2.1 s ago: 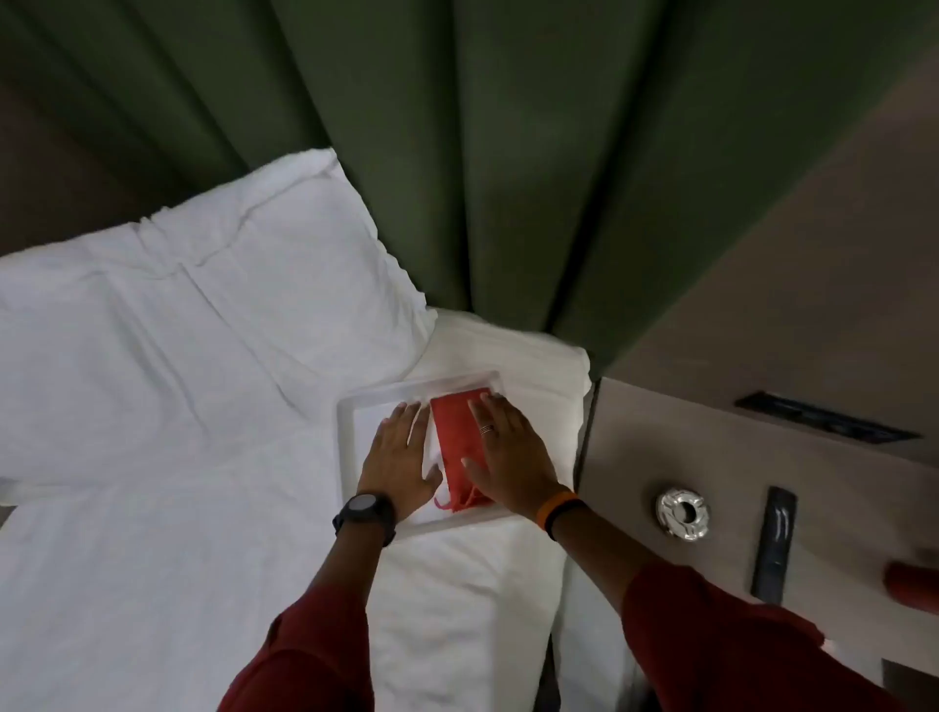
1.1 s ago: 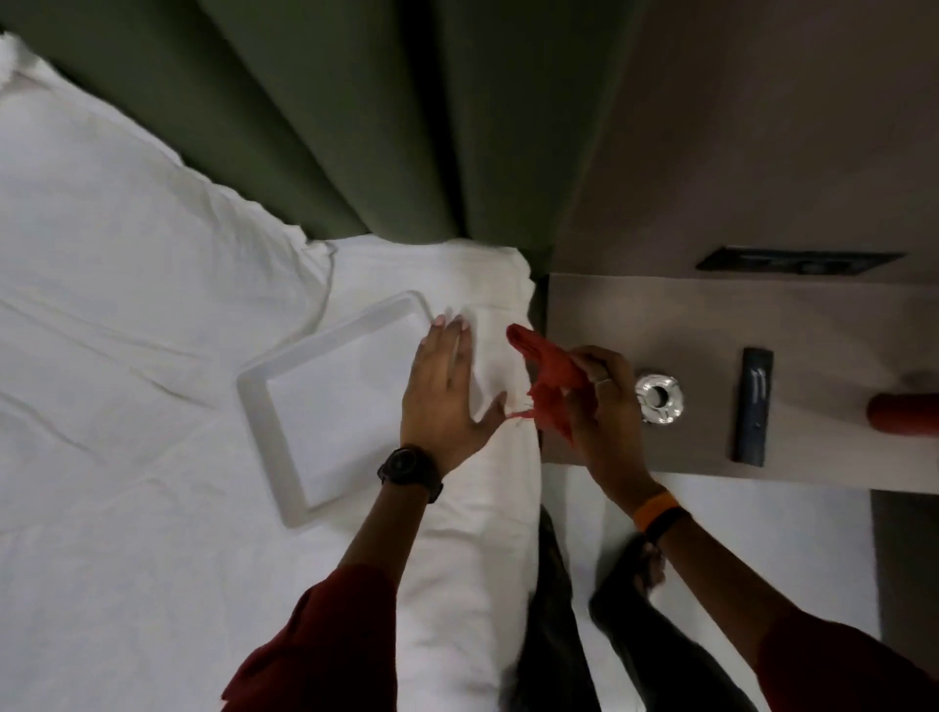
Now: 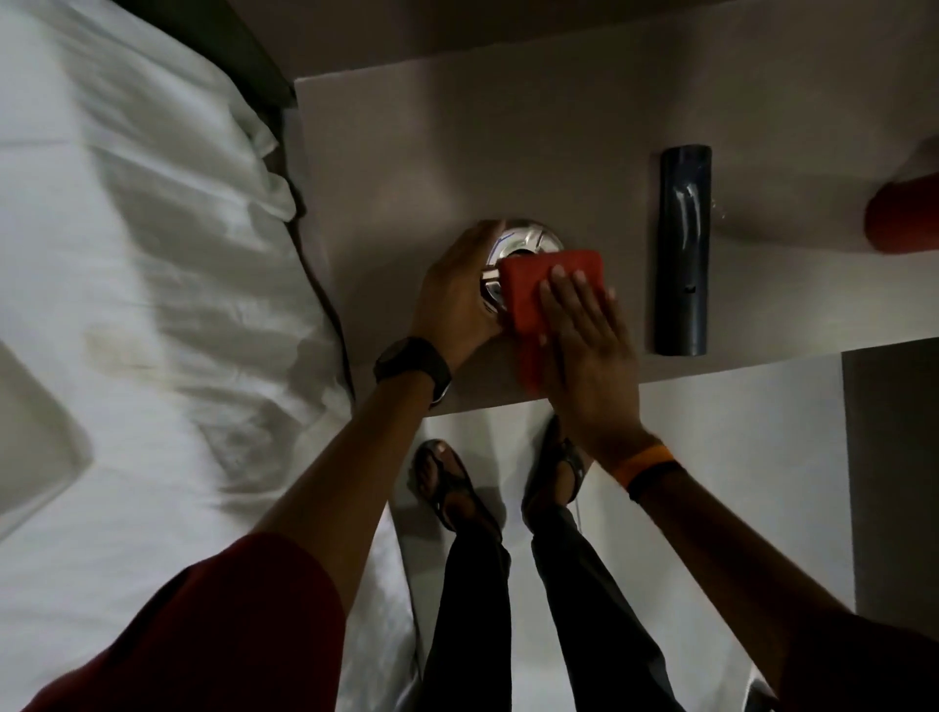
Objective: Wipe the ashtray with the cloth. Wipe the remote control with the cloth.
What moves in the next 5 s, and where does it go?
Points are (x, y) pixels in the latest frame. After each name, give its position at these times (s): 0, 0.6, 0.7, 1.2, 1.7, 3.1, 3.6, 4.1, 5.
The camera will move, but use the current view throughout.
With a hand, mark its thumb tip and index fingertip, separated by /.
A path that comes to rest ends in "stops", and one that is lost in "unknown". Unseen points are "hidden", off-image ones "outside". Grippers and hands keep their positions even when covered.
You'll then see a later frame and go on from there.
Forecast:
red cloth: (549, 301) (565, 270) (559, 266) (571, 300) (581, 322) (650, 399) (699, 291) (705, 267) (817, 159)
black remote control: (682, 250) (682, 250) (682, 250) (682, 250) (682, 250) (682, 250) (704, 240) (691, 240) (684, 251)
left hand: (530, 306)/(498, 231) (527, 328)/(488, 245) (544, 329)/(497, 210) (549, 334)/(501, 254) (554, 323)/(507, 248) (574, 345)/(525, 235) (670, 243)/(683, 248) (654, 266)/(710, 286) (681, 228)/(669, 211)
right hand: (537, 324)/(549, 271) (572, 280)/(542, 241) (573, 269)/(535, 235) (566, 306)/(566, 256) (560, 354)/(567, 298) (668, 394)/(660, 346) (713, 301)/(718, 262) (710, 267)/(730, 207) (839, 126)/(813, 117)

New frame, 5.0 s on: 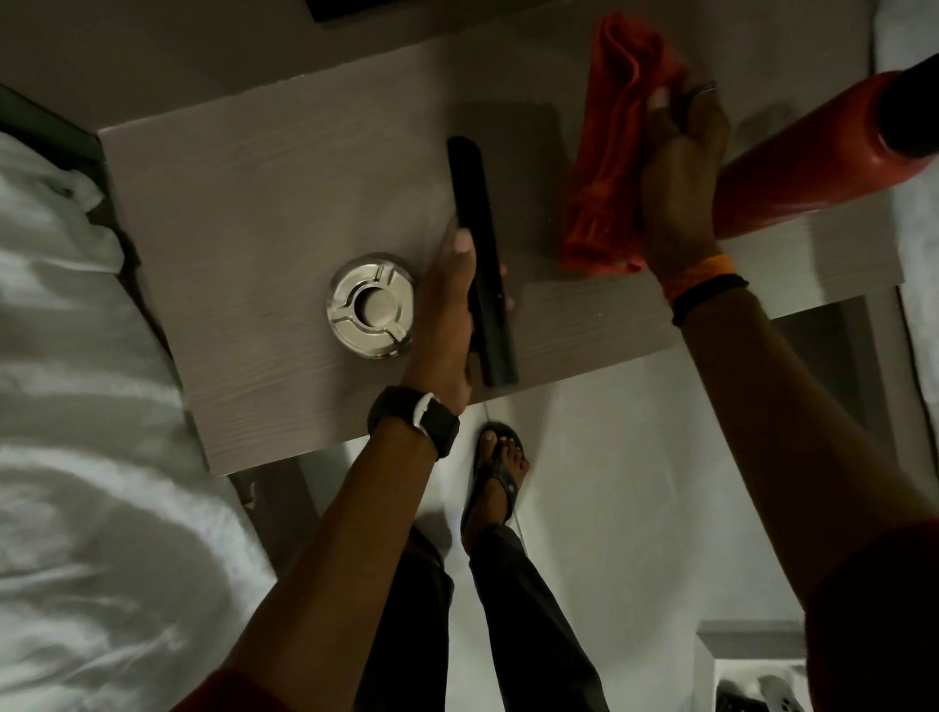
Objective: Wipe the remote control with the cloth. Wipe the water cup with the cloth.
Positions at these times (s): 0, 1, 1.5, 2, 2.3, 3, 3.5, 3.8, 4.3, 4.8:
red cloth: (616, 154) (598, 389) (789, 357) (841, 82) (782, 129) (871, 99) (836, 111) (885, 40) (786, 170) (807, 270)
black remote control: (483, 261) (509, 215) (515, 224) stops
red water bottle with black lid: (822, 154) (822, 154) (822, 154) (711, 88) (675, 108) (727, 105) (771, 51) (723, 46) (727, 85) (759, 121)
left hand: (469, 239)/(472, 221) (548, 214)/(478, 201) (732, 158)/(713, 93) outside outside (903, 17)/outside outside outside outside outside
right hand: (624, 120)/(608, 114) (608, 386)/(570, 391) (837, 354)/(858, 341) (881, 83)/(882, 50) (847, 116)/(823, 115) (922, 104)/(874, 114) (839, 129)/(891, 92) (844, 96)/(890, 36) (800, 159)/(834, 108) (833, 278)/(848, 231)

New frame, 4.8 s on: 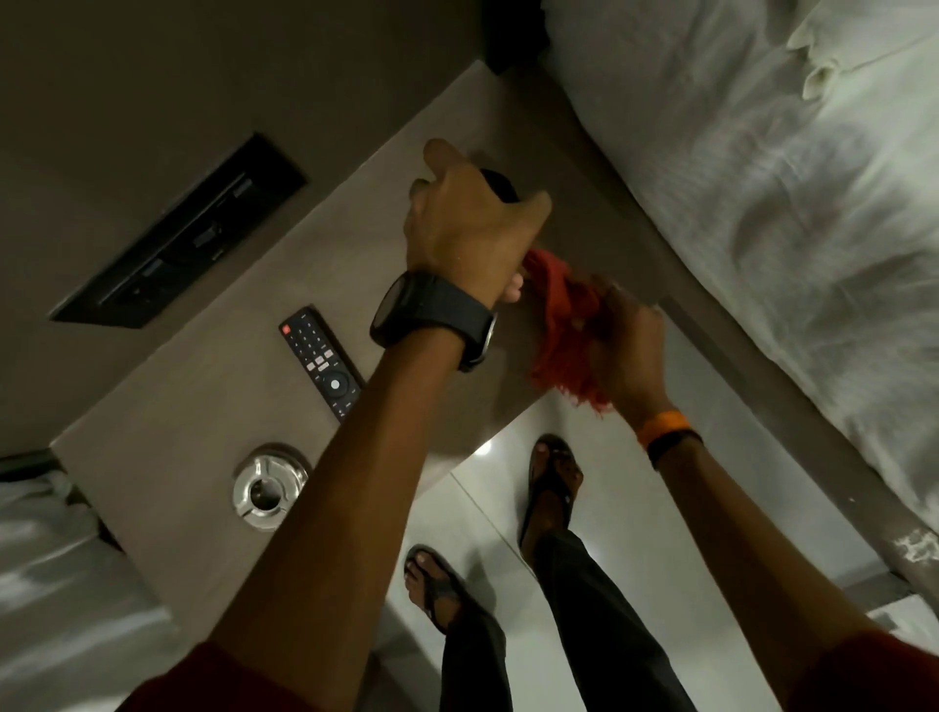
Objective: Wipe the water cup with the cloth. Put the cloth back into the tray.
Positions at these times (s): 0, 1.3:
red cloth: (565, 330) outside
left hand: (538, 175)/(470, 157) outside
right hand: (586, 329)/(580, 288) outside

